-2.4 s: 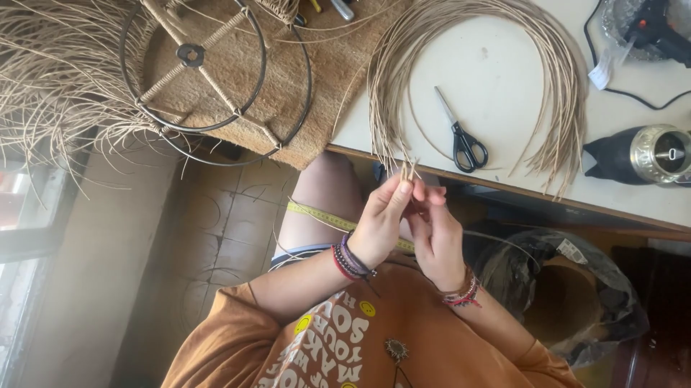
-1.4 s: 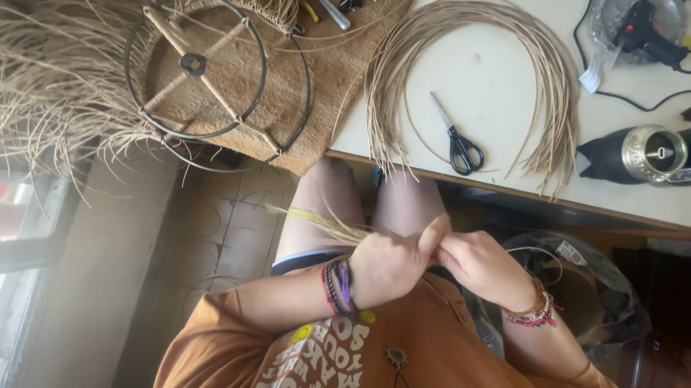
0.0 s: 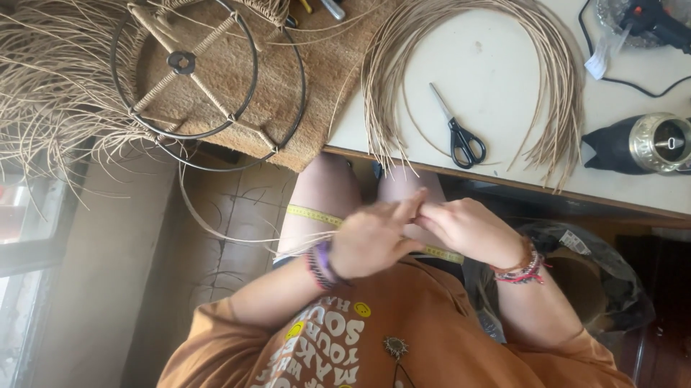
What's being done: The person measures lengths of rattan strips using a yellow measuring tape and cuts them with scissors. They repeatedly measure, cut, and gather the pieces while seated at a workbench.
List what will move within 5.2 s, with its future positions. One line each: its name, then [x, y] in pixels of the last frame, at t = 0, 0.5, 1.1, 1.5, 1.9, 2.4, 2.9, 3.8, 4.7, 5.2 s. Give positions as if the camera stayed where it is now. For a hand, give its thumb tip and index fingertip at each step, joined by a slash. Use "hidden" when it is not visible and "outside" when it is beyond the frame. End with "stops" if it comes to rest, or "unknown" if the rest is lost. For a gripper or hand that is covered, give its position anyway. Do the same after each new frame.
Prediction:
black-handled scissors: [456, 128] [454, 131] [422, 228] [416, 221] [434, 220] [454, 134] stops
small bunch of rattan strips: [324, 236] [389, 197] [380, 196] [388, 208] [399, 207] [394, 221] [379, 168] [366, 185] [384, 221] [333, 245]
left hand: [424, 248]/[423, 196] [391, 203]/[386, 208] [381, 198]/[376, 204] [392, 208]/[386, 215] [392, 211]/[393, 232] [388, 224]/[388, 243] [380, 173]/[396, 178] [300, 129]/[323, 127] [295, 212]/[288, 217] [425, 251]/[419, 210]
right hand: [425, 220]/[416, 217] [462, 161]/[469, 138] [418, 266]/[411, 237] [405, 252]/[404, 230] [426, 245]/[426, 239] [455, 154]/[452, 147] [403, 208]/[400, 212] [421, 231]/[420, 249] [473, 241]/[490, 250] [416, 240]/[421, 233]

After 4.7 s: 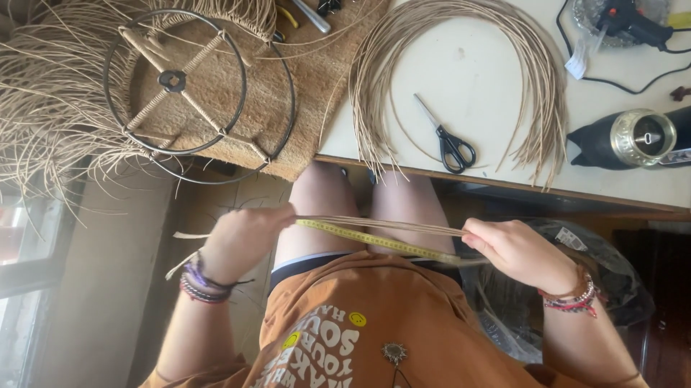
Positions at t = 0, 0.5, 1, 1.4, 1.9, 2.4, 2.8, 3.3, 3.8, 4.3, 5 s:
black-handled scissors: [444, 136] [444, 136] [444, 136] [444, 136] [445, 132] [427, 237] [414, 218] [412, 217] [449, 126] [442, 123] [442, 123]
small bunch of rattan strips: [378, 224] [329, 250] [383, 217] [403, 222] [387, 196] [369, 177] [395, 203] [395, 208] [391, 208] [368, 164] [382, 198]
left hand: [290, 219]/[283, 224] [420, 252]/[412, 212] [301, 220]/[304, 219] [408, 233]/[405, 215] [382, 202]/[379, 211] [366, 184]/[364, 190] [388, 208]/[384, 215] [395, 214]/[400, 234] [389, 213]/[392, 233] [370, 166]/[385, 173] [347, 132]/[369, 147]
right hand: [467, 241]/[484, 248] [411, 241]/[416, 235] [471, 220]/[452, 204] [416, 221]/[402, 216] [452, 158]/[459, 137] [436, 276]/[422, 240] [408, 257]/[402, 224] [420, 246]/[407, 248] [457, 149]/[463, 131] [398, 209]/[399, 224] [391, 207]/[386, 232]

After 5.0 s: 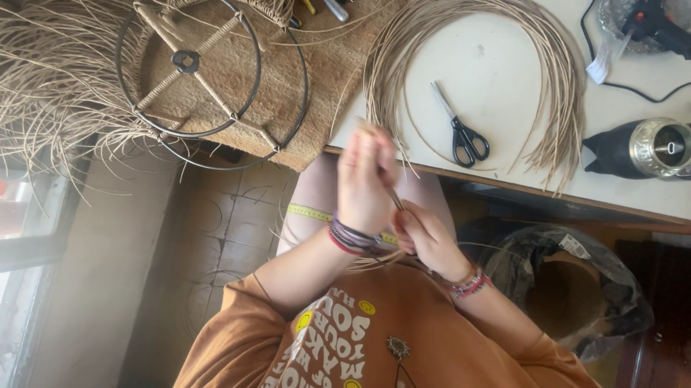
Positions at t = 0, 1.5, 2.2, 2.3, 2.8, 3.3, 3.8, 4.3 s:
black-handled scissors: [458, 126] [458, 126] [458, 126] [458, 126] [463, 123] [456, 244] [437, 223] [439, 225]
small bunch of rattan strips: [395, 199] [327, 248] [399, 228] [338, 237] [400, 194] [385, 180] [408, 209] [411, 217]
left hand: [366, 131]/[387, 148] [415, 258]/[408, 233] [398, 262]/[408, 199] [423, 242]/[414, 213] [394, 203]/[387, 208] [380, 189]/[367, 200] [404, 212]/[396, 236] [413, 225]/[405, 247]
right hand: [403, 209]/[396, 233] [418, 245]/[409, 239] [422, 233]/[405, 220] [422, 227]/[413, 219] [466, 148]/[478, 127] [460, 263]/[445, 241] [428, 263]/[422, 232] [430, 258]/[416, 244]

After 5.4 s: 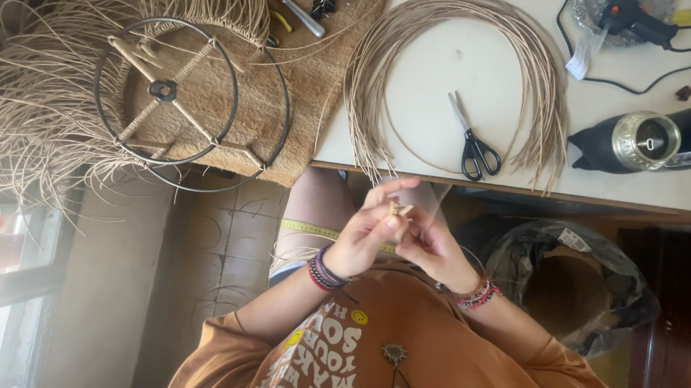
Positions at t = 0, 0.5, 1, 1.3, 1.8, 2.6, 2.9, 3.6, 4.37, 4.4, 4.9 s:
yellow measuring tape: [329, 234] [329, 234] [329, 234] [329, 234] [329, 234] [279, 234] [376, 284] [373, 260] [333, 246] [332, 246] [333, 239]
small bunch of rattan strips: [397, 210] [451, 190] [463, 74] [450, 17] hidden hidden hidden hidden hidden hidden hidden
single long rattan strand: hidden hidden hidden hidden hidden [373, 217] [397, 223] [402, 216] [379, 220] [379, 221] [374, 215]
left hand: [396, 218]/[403, 240] [363, 250]/[371, 226] [328, 220]/[321, 171] [367, 130]/[352, 77] [367, 191]/[374, 164] [380, 262]/[374, 255] [382, 265]/[380, 259] [362, 257]/[350, 244] [375, 233]/[371, 210] [375, 230]/[370, 210] [384, 219]/[380, 216]
right hand: [394, 246]/[394, 227] [541, 212]/[534, 217] [560, 221]/[592, 213] [513, 195]/[536, 169] [443, 242]/[482, 179] [395, 232]/[388, 234] [411, 231]/[403, 231] [425, 225]/[421, 234] [398, 240]/[395, 251] [398, 240]/[395, 253] [397, 229]/[390, 249]

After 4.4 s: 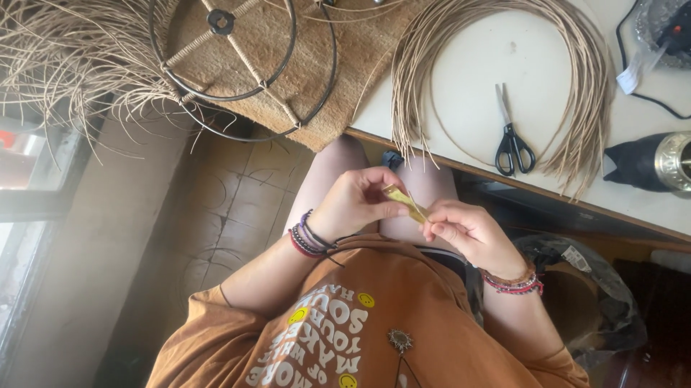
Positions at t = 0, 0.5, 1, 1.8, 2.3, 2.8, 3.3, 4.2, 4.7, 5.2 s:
yellow measuring tape: [406, 205] [409, 195] [425, 196] [432, 229] [446, 226] [428, 230] [431, 221] [442, 229] [453, 226] [457, 226]
single long rattan strand: [413, 203] [410, 196] [419, 201] [417, 234] [421, 224] [416, 232] [408, 219] [434, 237] [438, 237] [440, 238]
left hand: [409, 212]/[406, 191] [421, 201]/[415, 198] [380, 164]/[376, 166] [418, 215]/[414, 191] [370, 206]/[363, 211] [421, 238]/[410, 222] [349, 205]/[347, 206] [421, 234]/[414, 235] stops
right hand: [430, 224]/[425, 236] [432, 213]/[420, 232] [469, 240]/[461, 241] [436, 239]/[432, 238] [476, 244]/[469, 244] [429, 237]/[424, 235] [478, 244]/[472, 245] [456, 242]/[449, 241] [466, 247]/[458, 246] [464, 248]/[459, 248]

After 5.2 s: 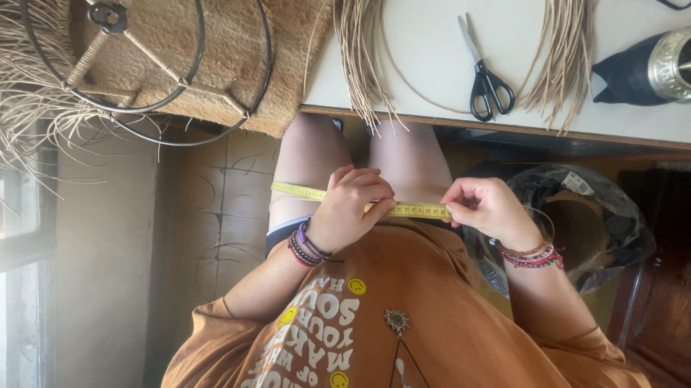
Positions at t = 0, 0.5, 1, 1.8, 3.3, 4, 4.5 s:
black-handled scissors: [482, 70] [482, 70] [482, 70] [476, 80] [387, 198] [450, 67] [446, 61]
yellow measuring tape: [408, 210] [422, 209] [377, 198] stops
single long rattan strand: [419, 204] [423, 207] [438, 212] [423, 179] [379, 178] [381, 197] [384, 144]
left hand: [393, 201]/[387, 206] [398, 201]/[393, 205] [435, 227]/[431, 214] [395, 183]/[394, 194] [372, 192]/[368, 216] [378, 209]/[369, 224] [384, 158]/[392, 147]
right hand: [447, 209]/[442, 209] [451, 214]/[447, 216] [453, 214]/[446, 214] [474, 111]/[492, 84] [389, 222]/[391, 232] [452, 97]/[467, 81] [430, 204]/[418, 189]

